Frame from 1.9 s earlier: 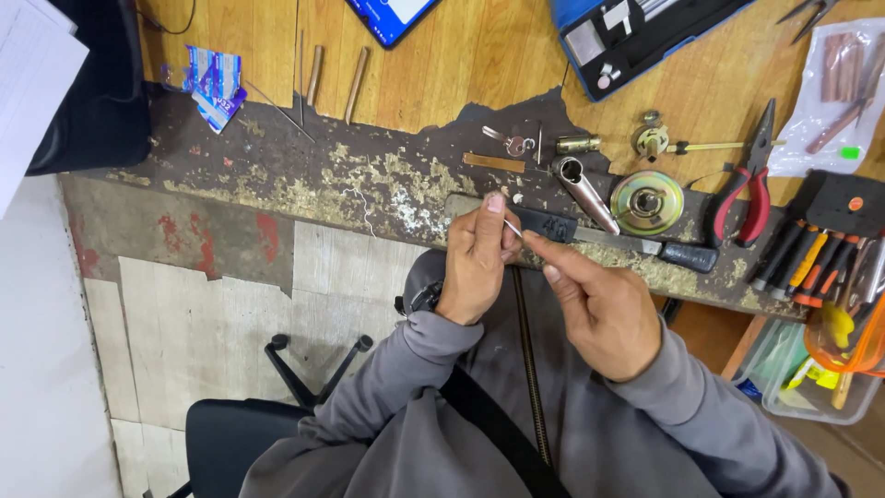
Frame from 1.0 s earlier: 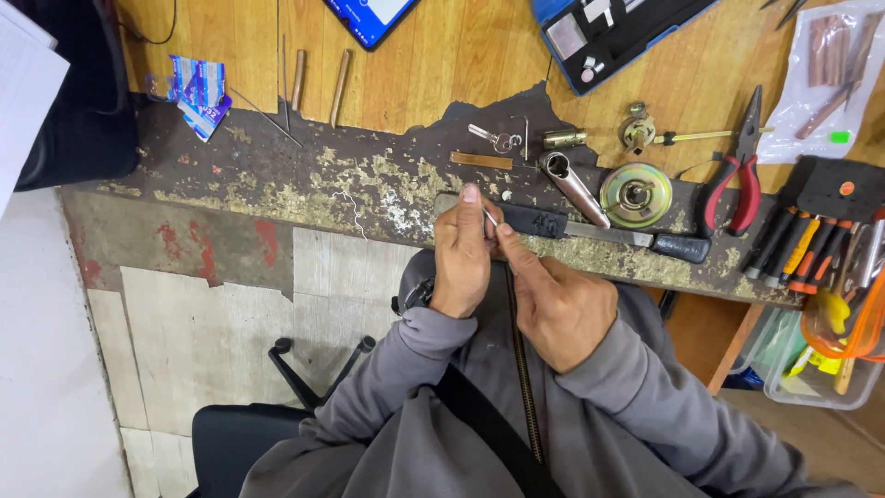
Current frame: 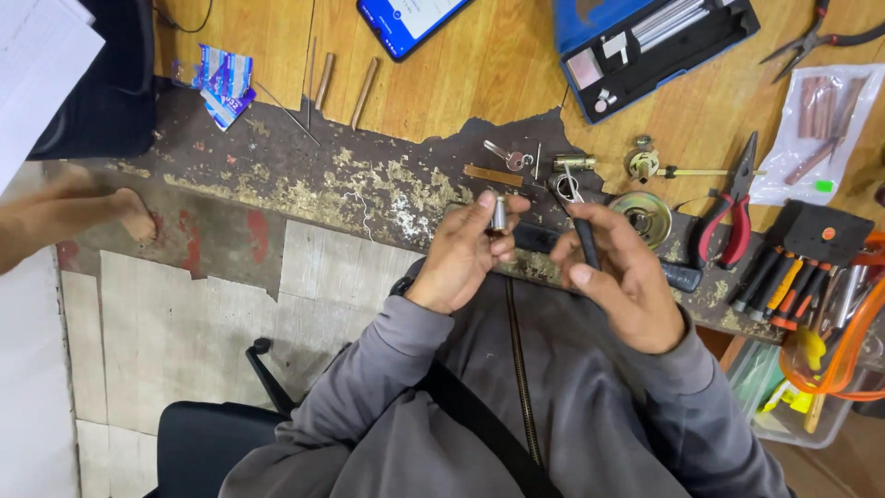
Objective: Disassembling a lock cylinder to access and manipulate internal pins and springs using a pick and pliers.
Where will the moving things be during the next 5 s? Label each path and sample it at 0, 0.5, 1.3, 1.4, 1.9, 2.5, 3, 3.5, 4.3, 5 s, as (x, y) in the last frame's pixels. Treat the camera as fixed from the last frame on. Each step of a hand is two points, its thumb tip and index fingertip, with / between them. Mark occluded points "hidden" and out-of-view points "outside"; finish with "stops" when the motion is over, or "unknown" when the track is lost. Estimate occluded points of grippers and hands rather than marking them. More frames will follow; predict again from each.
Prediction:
small silver lock cylinder: (498, 216) (484, 210) (459, 214) stops
black precision screwdriver with orange cap: (584, 235) (563, 224) (550, 220) (547, 216) (505, 187) (488, 184) (479, 179) (492, 177) (483, 169) (484, 165)
left hand: (487, 192)/(525, 203) (500, 217)/(505, 194) (468, 215)/(462, 199) stops
right hand: (573, 275)/(571, 210) (532, 216)/(528, 196) (524, 219)/(523, 204) (517, 215)/(516, 200) (483, 196)/(488, 180) (469, 191)/(475, 177) (465, 194)/(464, 180) (467, 192)/(476, 178) (469, 187)/(468, 168) (469, 188)/(472, 166)

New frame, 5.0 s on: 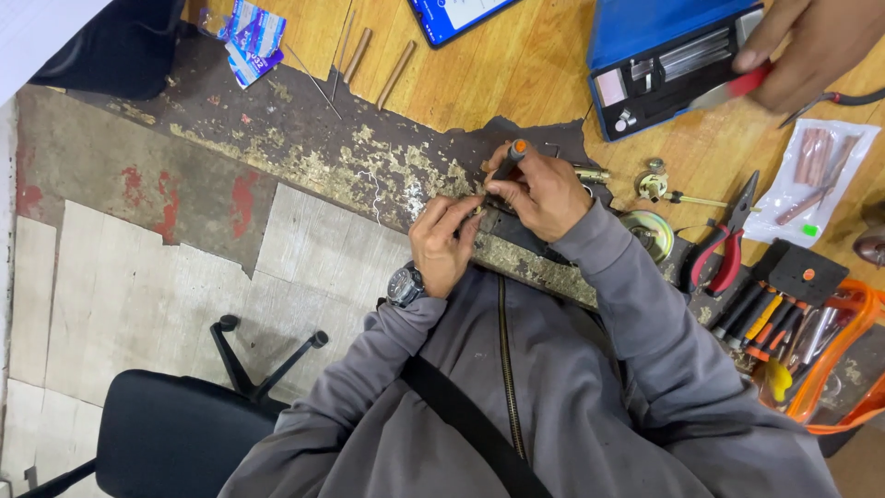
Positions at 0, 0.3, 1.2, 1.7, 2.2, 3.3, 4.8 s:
black precision screwdriver with orange cap: (507, 163) (512, 166) (497, 158) (507, 160) (509, 170) (499, 180) (495, 180)
right hand: (490, 183)/(496, 163) (492, 186)/(503, 168) (482, 180)/(488, 163) (490, 178)/(497, 163) (488, 187)/(497, 171) (483, 190)/(486, 172) (478, 194)/(480, 178)

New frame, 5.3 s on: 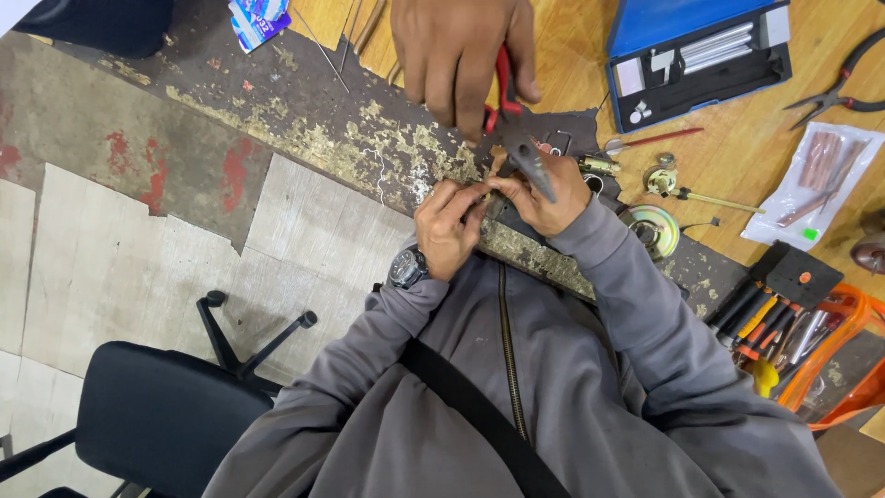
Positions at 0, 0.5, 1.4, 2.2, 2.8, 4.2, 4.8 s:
small silver lock cylinder: (484, 198) (484, 199) (537, 237) (519, 223) (481, 200) (506, 208) (486, 191)
black precision screwdriver with orange cap: (506, 167) (505, 172) (621, 221) (581, 200) (545, 170) (568, 207) (568, 185)
left hand: (485, 197)/(488, 188) (485, 198)/(491, 186) (531, 244)/(537, 242) (534, 243)/(510, 204) (493, 206)/(483, 185) (487, 205)/(502, 187) (498, 197)/(486, 184)
right hand: (489, 174)/(500, 167) (483, 178)/(495, 169) (567, 225)/(578, 225) (543, 224)/(550, 201) (520, 193)/(518, 173) (545, 215)/(545, 200) (541, 181)/(537, 172)

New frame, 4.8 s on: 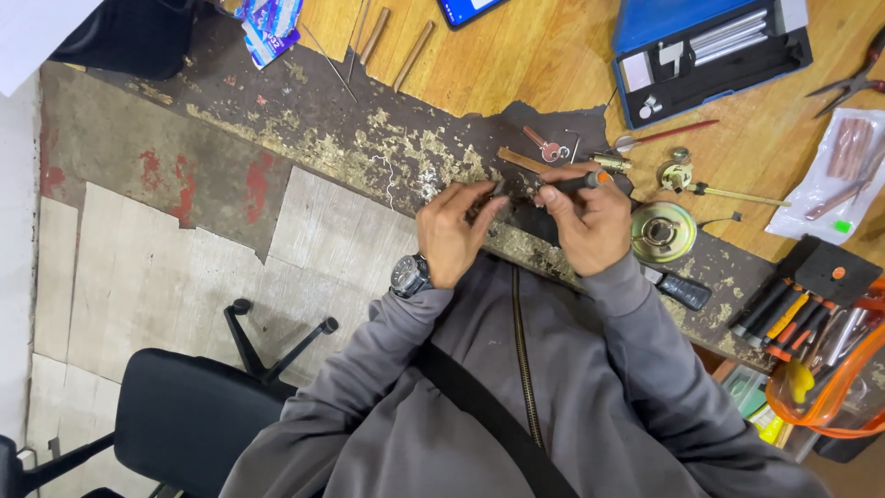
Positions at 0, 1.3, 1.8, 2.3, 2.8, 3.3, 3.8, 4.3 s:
small silver lock cylinder: (492, 194) (486, 202) (486, 192) (561, 194) (558, 198) (559, 200) hidden hidden
black precision screwdriver with orange cap: (574, 184) (559, 179) (587, 180) (582, 197) (583, 199) (585, 199) (585, 199) (598, 196)
left hand: (505, 199)/(492, 186) (509, 200)/(501, 196) (508, 200)/(500, 192) (535, 214)/(521, 194) (541, 214)/(527, 194) (532, 211)/(508, 187) (526, 216)/(504, 200) (519, 207)/(507, 204)
right hand: (546, 181)/(542, 172) (535, 173)/(538, 171) (570, 182)/(559, 178) (550, 201)/(549, 186) (554, 198)/(550, 187) (555, 200)/(557, 193) (558, 202)/(557, 195) (578, 200)/(576, 194)

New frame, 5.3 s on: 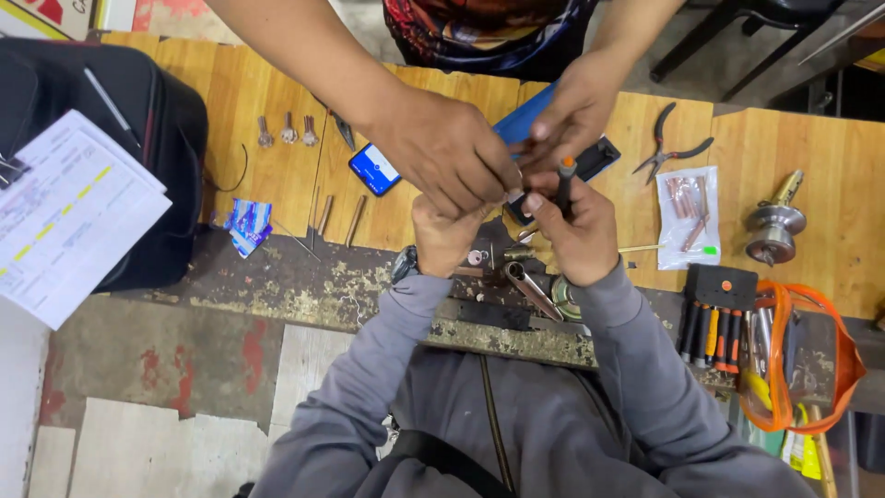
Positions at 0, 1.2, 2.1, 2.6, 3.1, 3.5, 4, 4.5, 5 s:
black precision screwdriver with orange cap: (564, 187) (586, 232) (503, 27) stops
left hand: (498, 196)/(482, 202) (396, 284)/(387, 271) (403, 282)/(397, 272) (403, 283)/(397, 273) (406, 282)/(402, 273) stops
right hand: (535, 195)/(532, 183) (557, 259)/(551, 248) (541, 255)/(543, 223) (565, 269)/(562, 245) (542, 271)/(538, 244) (536, 274)/(533, 248) (530, 279)/(527, 252) (527, 280)/(521, 255) (527, 280)/(521, 257)

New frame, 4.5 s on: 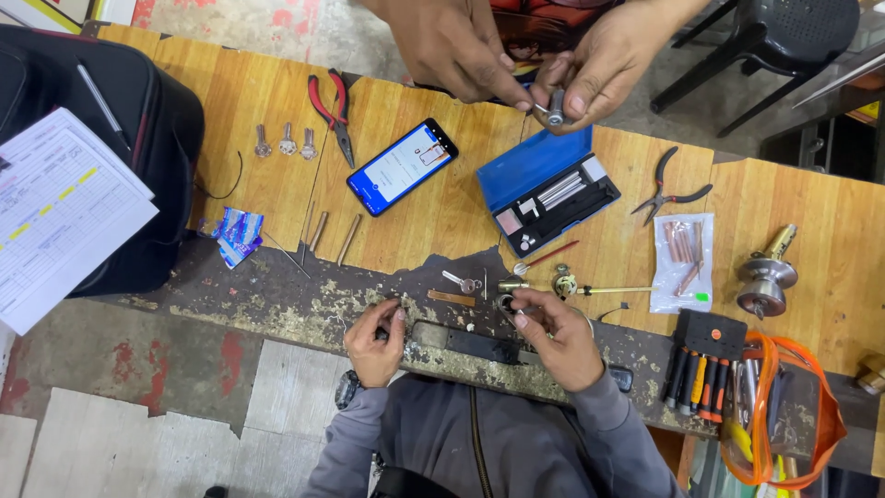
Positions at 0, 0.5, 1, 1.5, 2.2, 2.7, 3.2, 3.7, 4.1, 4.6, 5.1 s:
left hand: (399, 309)/(397, 301) (399, 309)/(398, 302) (401, 308)/(399, 302) (401, 309)/(400, 304) (401, 308)/(401, 303) (401, 306)/(401, 303) (401, 306)/(401, 303) (402, 307)/(402, 303) (403, 317)/(401, 307) (414, 315)/(408, 300) (418, 312)/(412, 298)
right hand: (521, 318)/(516, 291) (521, 319)/(516, 293) (521, 320)/(516, 293) (518, 319)/(514, 293) (513, 319)/(506, 296) (512, 320)/(506, 296) (511, 321)/(505, 298) (510, 322)/(503, 300) (541, 360)/(536, 350) (595, 384)/(599, 376) (622, 372)/(617, 367)

